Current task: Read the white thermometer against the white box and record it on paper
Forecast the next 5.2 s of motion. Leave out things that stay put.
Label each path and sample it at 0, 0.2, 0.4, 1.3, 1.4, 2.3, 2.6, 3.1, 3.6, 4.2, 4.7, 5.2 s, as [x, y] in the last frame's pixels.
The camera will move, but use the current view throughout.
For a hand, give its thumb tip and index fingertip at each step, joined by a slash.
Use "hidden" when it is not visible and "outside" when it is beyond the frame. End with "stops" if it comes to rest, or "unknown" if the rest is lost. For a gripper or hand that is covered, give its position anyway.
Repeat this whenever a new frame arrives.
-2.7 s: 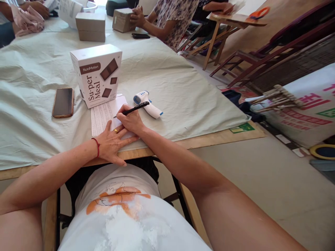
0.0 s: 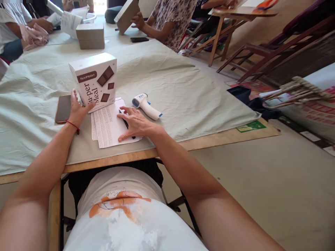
white Super Meal box: [95, 82] [94, 78] [94, 78] [104, 92] [104, 92] [103, 93] [102, 93] [102, 92] [100, 90] [105, 94] [99, 88] [95, 85]
white and blue infrared thermometer: [147, 107] [147, 107] [147, 107] [143, 90] [147, 82] [118, 92] [119, 92] [136, 89] [160, 77] [138, 106] [136, 113] [136, 113]
black pen: [126, 123] [126, 123] [126, 124] [128, 130] [128, 130] [128, 130] [128, 130] [128, 130] [128, 130] [128, 130] [128, 130] [103, 122]
left hand: [95, 103]/[80, 89] [96, 101]/[83, 89] [93, 99]/[91, 99] [101, 112]/[96, 103] [100, 113]/[96, 104] [101, 114]/[96, 104] [100, 113]/[95, 103] [100, 114]/[95, 103] [99, 112]/[94, 103] [102, 118]/[97, 105] [99, 111]/[91, 103] [92, 106]/[79, 92]
right hand: [117, 142]/[115, 118] [117, 142]/[115, 118] [116, 142]/[115, 118] [137, 97]/[139, 96] [136, 89]/[133, 90] [112, 98]/[115, 104] [112, 96]/[116, 104] [123, 97]/[127, 103] [141, 83]/[141, 93] [134, 110]/[137, 106] [123, 127]/[123, 125] [119, 121]/[118, 124]

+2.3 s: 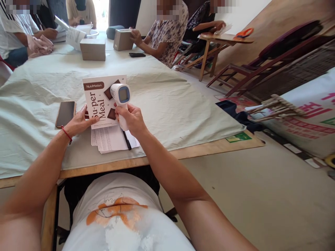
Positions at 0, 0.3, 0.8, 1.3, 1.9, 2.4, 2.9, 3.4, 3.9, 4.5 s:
white Super Meal box: [105, 101] [104, 101] [104, 100] [102, 98] [107, 102] [101, 96] [98, 93] [100, 94] stops
white and blue infrared thermometer: [121, 102] [122, 102] [137, 100] [157, 91] [137, 115] [136, 121] stops
black pen: [127, 138] [127, 138] [127, 138] [127, 138] [127, 138] [127, 138] [104, 128] [128, 113] [131, 119] [127, 122]
left hand: [102, 120]/[97, 110] [101, 119]/[97, 110] [101, 120]/[96, 110] [100, 118]/[95, 109] [102, 124]/[98, 111] [101, 117]/[93, 109] [93, 112]/[81, 98] [130, 167]/[136, 150] [128, 175]/[134, 143] [124, 176]/[132, 146]
right hand: [114, 106]/[116, 112] [114, 104]/[116, 111] [124, 106]/[127, 111] [141, 94]/[140, 102] [133, 118]/[136, 115] [122, 133]/[123, 132] [118, 128]/[118, 130] [124, 118]/[122, 118] [119, 123]/[120, 123] [116, 124]/[117, 128]

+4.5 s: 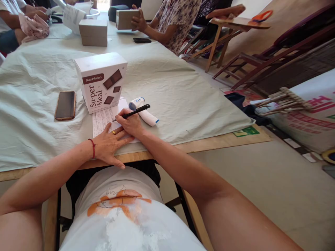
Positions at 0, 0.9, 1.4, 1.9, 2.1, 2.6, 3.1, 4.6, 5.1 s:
black pen: [132, 113] [131, 113] [132, 113] [131, 113] [132, 113] [132, 113] [132, 113] [132, 118] [121, 127]
left hand: [126, 169]/[134, 140] [125, 170]/[133, 139] [126, 169]/[134, 140] [125, 169]/[133, 139] [125, 170]/[134, 139] [125, 170]/[133, 139] [126, 169]/[134, 140] [126, 166]/[129, 149] [99, 103]/[84, 87]
right hand: [118, 116]/[119, 120] [117, 117]/[119, 120] [117, 117]/[119, 119] [117, 117]/[120, 120] [117, 117]/[120, 119] [118, 116]/[121, 119] [118, 117]/[120, 119] [123, 111]/[119, 112] [121, 120]/[118, 119]

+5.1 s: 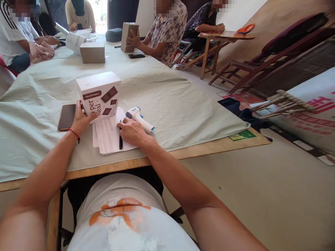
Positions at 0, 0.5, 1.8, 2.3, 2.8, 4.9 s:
white Super Meal box: [99, 96] [103, 102] [104, 103] [104, 103] [103, 103] [96, 96]
white and blue infrared thermometer: [140, 120] [140, 120] [119, 104] [119, 105] [127, 104] [139, 119]
black pen: [121, 136] [121, 136] hidden hidden hidden [108, 131]
left hand: [99, 114]/[86, 100] [98, 110]/[94, 110] [102, 119]/[97, 111] [102, 119]/[97, 111] [102, 118]/[97, 110] [93, 114]/[83, 103]
right hand: [120, 129]/[118, 128] [114, 135]/[119, 124] [117, 106]/[118, 114] [116, 107]/[119, 116] [124, 110]/[123, 113] [122, 127]/[121, 131]

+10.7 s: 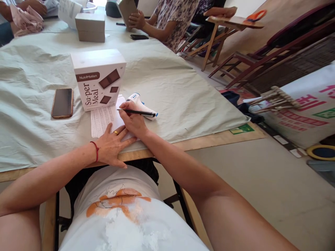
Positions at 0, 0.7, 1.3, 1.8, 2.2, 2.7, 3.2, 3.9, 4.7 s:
white Super Meal box: [98, 79] [98, 84] [97, 89] [99, 92] [98, 92] [98, 92] [98, 92] [98, 91] [101, 95]
white and blue infrared thermometer: [142, 107] [142, 107] [142, 107] [135, 102] [123, 85] [118, 92] [126, 92] [136, 91] [135, 103]
black pen: [136, 112] [125, 126] [128, 127] stops
right hand: [121, 111]/[119, 112] [114, 131]/[114, 115] [116, 134]/[115, 114] [133, 106]/[136, 105] [120, 93]/[119, 102] [108, 96]/[112, 106] unknown

